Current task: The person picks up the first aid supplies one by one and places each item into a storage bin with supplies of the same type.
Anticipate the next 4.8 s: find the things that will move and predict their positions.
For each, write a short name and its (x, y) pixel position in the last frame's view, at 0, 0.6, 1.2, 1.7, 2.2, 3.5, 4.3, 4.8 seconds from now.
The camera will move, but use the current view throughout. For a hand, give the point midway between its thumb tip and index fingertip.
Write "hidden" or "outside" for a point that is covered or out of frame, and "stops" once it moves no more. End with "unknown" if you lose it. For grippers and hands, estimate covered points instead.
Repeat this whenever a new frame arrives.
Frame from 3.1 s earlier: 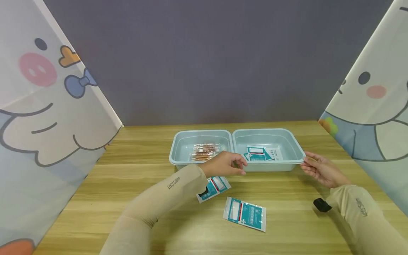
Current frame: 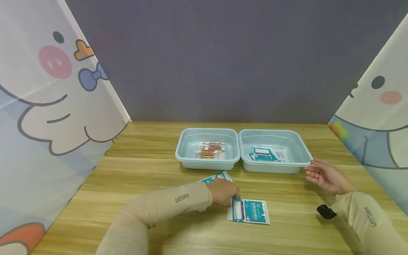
teal and white first aid packet: (249, 211) (249, 211) (253, 217) (259, 193) (262, 173) (248, 140) (255, 135) (257, 138)
left hand: (234, 208) (236, 213) (239, 209) (245, 191) (247, 174) (237, 140) (243, 135) (246, 137)

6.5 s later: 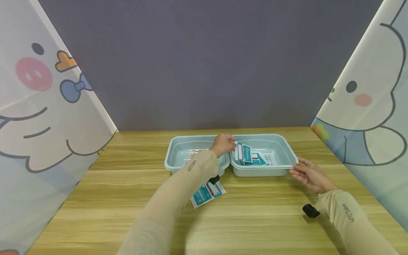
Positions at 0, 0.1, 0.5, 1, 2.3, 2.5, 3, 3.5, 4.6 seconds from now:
teal and white first aid packet: (244, 153) (244, 153) (244, 154) (245, 155) (253, 160) stops
left hand: (238, 145) (238, 145) (239, 147) (241, 149) (231, 155) (224, 154) (217, 158) (212, 168) (206, 190)

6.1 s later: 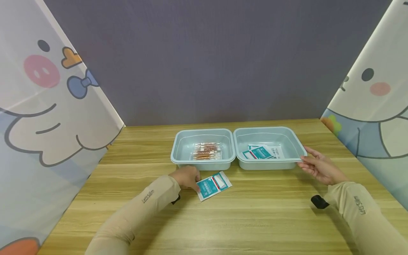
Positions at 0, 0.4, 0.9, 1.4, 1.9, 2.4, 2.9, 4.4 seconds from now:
teal and white first aid packet: (214, 186) (215, 185) (218, 190) (226, 188) (229, 181) (235, 168) (248, 157) (255, 137)
left hand: (197, 192) (197, 192) (200, 191) (207, 190) (211, 184) (217, 172) (230, 162) (245, 142)

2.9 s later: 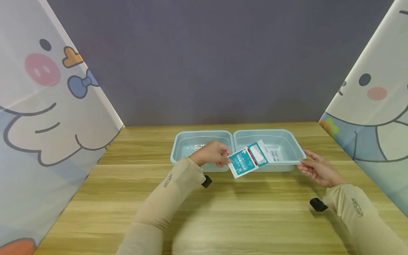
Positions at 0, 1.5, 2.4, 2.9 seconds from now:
teal and white first aid packet: (249, 159) (255, 139) (260, 139) (261, 140)
left hand: (231, 164) (245, 144) (251, 143) (252, 143)

